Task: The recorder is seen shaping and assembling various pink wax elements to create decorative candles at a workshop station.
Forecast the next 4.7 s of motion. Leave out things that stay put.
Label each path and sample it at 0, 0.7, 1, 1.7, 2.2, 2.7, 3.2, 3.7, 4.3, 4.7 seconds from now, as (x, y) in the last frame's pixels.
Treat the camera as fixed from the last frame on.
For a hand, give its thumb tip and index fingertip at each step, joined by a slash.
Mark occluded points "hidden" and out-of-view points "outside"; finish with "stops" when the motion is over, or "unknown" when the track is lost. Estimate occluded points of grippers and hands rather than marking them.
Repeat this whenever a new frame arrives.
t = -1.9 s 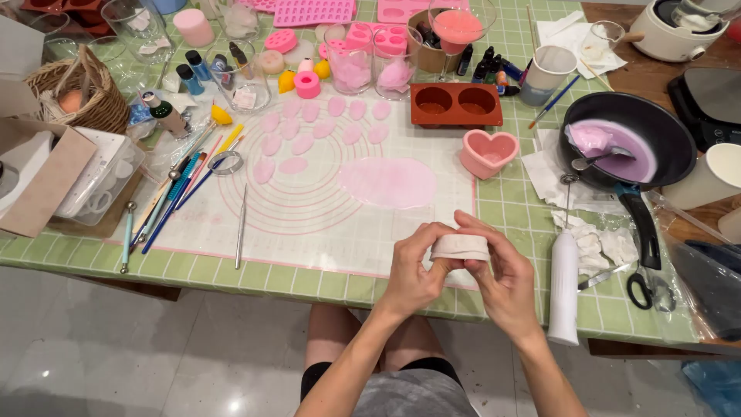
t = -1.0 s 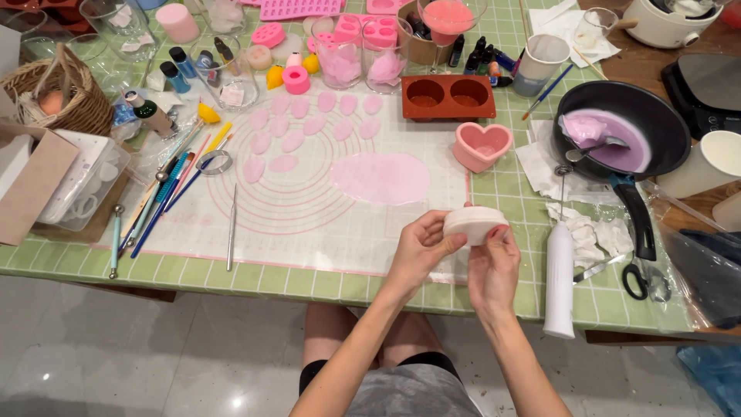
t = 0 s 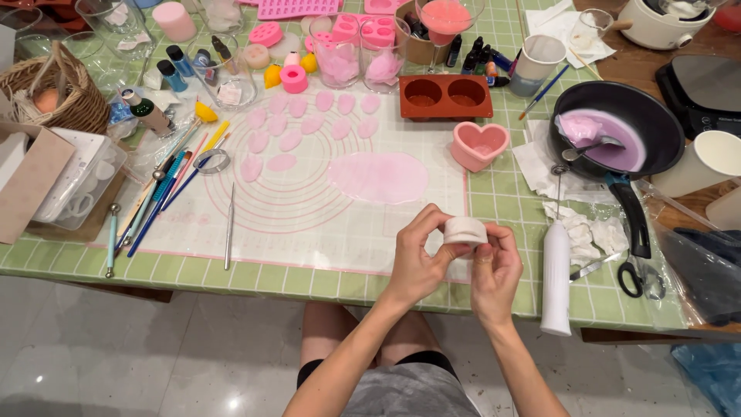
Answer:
white oval petal mold, upper half: (465, 227) (493, 223) (496, 219) (474, 234) (454, 227) (451, 220) (454, 227) (473, 226) (461, 225) (456, 220)
white oval petal mold, lower half: (465, 239) (495, 236) (500, 231) (472, 243) (451, 236) (452, 228) (455, 237) (475, 235) (465, 221) (458, 216)
left hand: (466, 247)/(460, 231) (485, 263)/(457, 202) (489, 245)/(480, 220) (450, 245)/(468, 224) (447, 237)/(451, 223) (458, 225)/(453, 211) (451, 240)/(446, 227) (468, 245)/(462, 227) (466, 243)/(451, 229) (448, 227)/(448, 220)
right hand: (482, 243)/(479, 229) (517, 227)/(512, 208) (532, 225)/(520, 203) (476, 244)/(487, 223) (460, 247)/(469, 219) (466, 228)/(469, 212) (453, 248)/(464, 208) (490, 236)/(489, 212) (480, 221)/(475, 209) (470, 219)/(470, 209)

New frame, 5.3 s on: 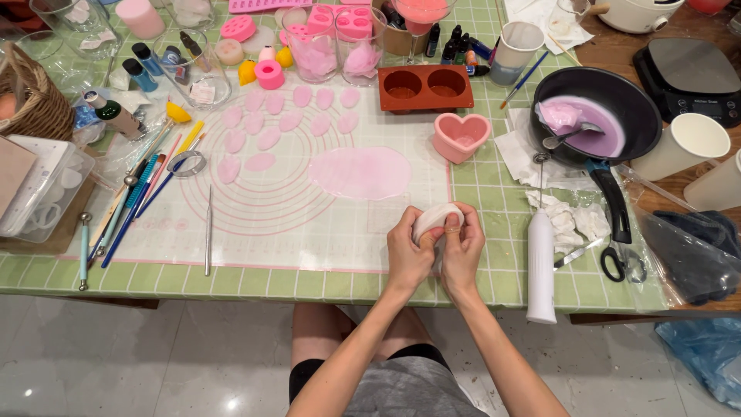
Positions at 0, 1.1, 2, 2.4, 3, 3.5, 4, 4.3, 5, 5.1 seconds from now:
white oval petal mold, upper half: (437, 221) (428, 219) (384, 238) (381, 237) (375, 235) stops
white oval petal mold, lower half: (438, 215) (445, 215) (445, 222) (430, 223) (432, 233) (433, 228) (443, 230) (439, 222) stops
pink wax petal: hidden hidden (446, 221) (430, 224) (430, 233) (425, 232) (402, 221) (415, 214) (423, 228) (422, 228)
left hand: (437, 226)/(428, 227) (431, 232)/(422, 208) (402, 232)/(390, 217) (416, 218)/(409, 208) (413, 220)/(410, 221) (421, 228)/(420, 219) (396, 215)/(400, 218) (427, 218)/(413, 219) (416, 214)/(416, 215) (416, 217)/(416, 215)
right hand: (453, 212)/(447, 207) (458, 221)/(449, 204) (459, 224)/(446, 209) (445, 224)/(441, 215) (444, 239)/(437, 226) (437, 237)/(437, 226) (445, 234)/(458, 213) (419, 247)/(421, 218) (426, 237)/(428, 215) (430, 236)/(427, 218)

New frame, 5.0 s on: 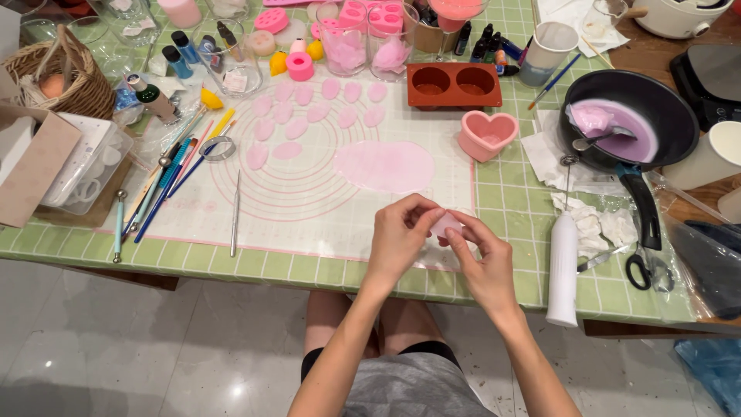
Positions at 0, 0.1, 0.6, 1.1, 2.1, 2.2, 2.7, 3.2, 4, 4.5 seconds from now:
pink wax petal: (446, 225) (445, 225) (442, 211) (427, 206) (298, 145) (307, 140) (315, 139) stops
left hand: (439, 211)/(439, 212) (439, 214)/(439, 212) (428, 210)/(428, 207) (418, 210)/(417, 203) (295, 143)/(291, 143) (302, 137)/(298, 138) (295, 132)/(293, 128) (282, 149)/(288, 141) (280, 147)/(286, 138) (268, 156)/(271, 150)
right hand: (448, 234)/(451, 213) (452, 234)/(450, 216) (455, 221)/(453, 206) (430, 229)/(431, 212) (478, 218)/(476, 207) (479, 219)/(477, 209) stops

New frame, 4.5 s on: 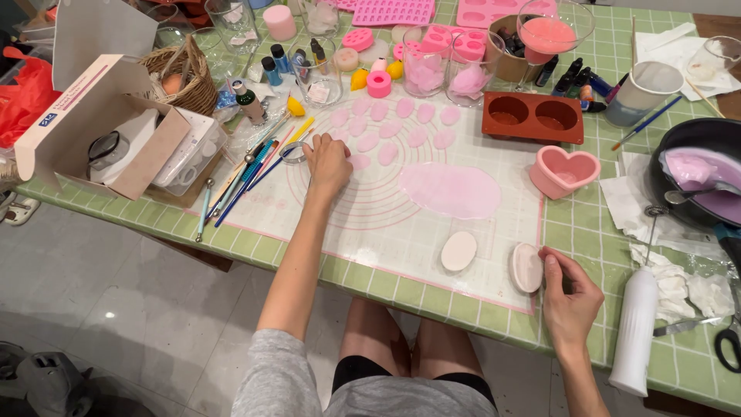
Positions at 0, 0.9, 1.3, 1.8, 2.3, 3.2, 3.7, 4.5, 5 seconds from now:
white oval petal mold, upper half: (459, 250) (459, 250) (459, 250) (459, 250) (459, 250) (459, 250) (459, 250) (470, 246) (531, 259)
pink wax petal: (359, 162) (356, 163) (442, 210) (533, 259) (532, 262) (530, 266) (531, 268) (533, 264) hidden
left hand: (342, 163)/(346, 158) (352, 157)/(347, 157) (451, 212)/(449, 194) (521, 262)/(524, 245) (521, 264)/(524, 255) (510, 276)/(516, 265) (506, 284)/(517, 271) (477, 265)/(473, 228) (542, 281)/(532, 231)
right hand: (551, 259)/(547, 249) (516, 284)/(539, 234) (505, 288)/(547, 236) (522, 298)/(544, 252) (527, 298)/(541, 254) (519, 295)/(535, 257) (516, 294)/(530, 257) (509, 296)/(554, 245) (517, 299)/(558, 242)

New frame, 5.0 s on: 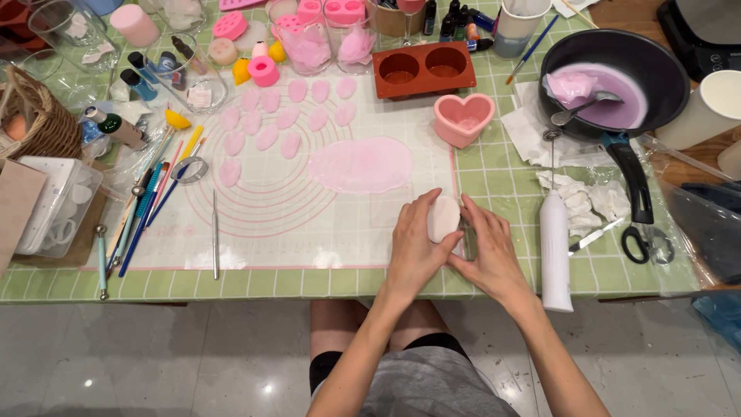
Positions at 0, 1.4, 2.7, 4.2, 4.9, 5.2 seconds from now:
left hand: (458, 236)/(437, 191) (438, 239)/(437, 212) (444, 221)/(444, 216) (438, 235)/(433, 222) (448, 241)/(433, 209) (437, 241)/(436, 225)
right hand: (445, 258)/(466, 194) (434, 241)/(437, 227) (435, 242)/(440, 223) (446, 224)/(444, 216) (464, 222)/(447, 198) (455, 239)/(454, 214)

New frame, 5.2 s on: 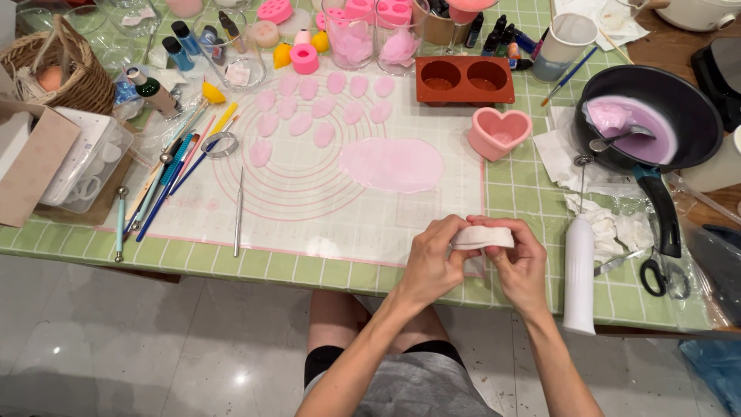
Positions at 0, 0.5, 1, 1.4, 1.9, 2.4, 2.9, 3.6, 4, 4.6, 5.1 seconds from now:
white oval petal mold, upper half: (483, 235) (493, 229) (476, 232) (472, 227) (467, 229) (472, 235) (471, 231) (475, 214) (479, 227) (479, 235) (475, 233)
white oval petal mold, lower half: (480, 246) (491, 240) (473, 243) (470, 238) (465, 238) (469, 245) (470, 240) (475, 225) (479, 236) stops
left hand: (470, 245)/(472, 229) (490, 257)/(482, 223) (463, 244)/(471, 227) (473, 243)/(469, 221) (454, 239)/(462, 221) (463, 249)/(470, 222) (451, 243)/(461, 225) (475, 235)/(472, 218) (457, 239)/(464, 227) (479, 249)/(477, 227) (490, 245)/(474, 230)
right hand: (489, 246)/(488, 222) (515, 248)/(509, 218) (484, 243)/(491, 225) (481, 239)/(488, 223) (468, 243)/(479, 225) (472, 252)/(484, 231) (474, 246)/(481, 227) (484, 237)/(487, 212) (481, 238)/(484, 218) (484, 254)/(493, 224) (495, 230)/(487, 221)

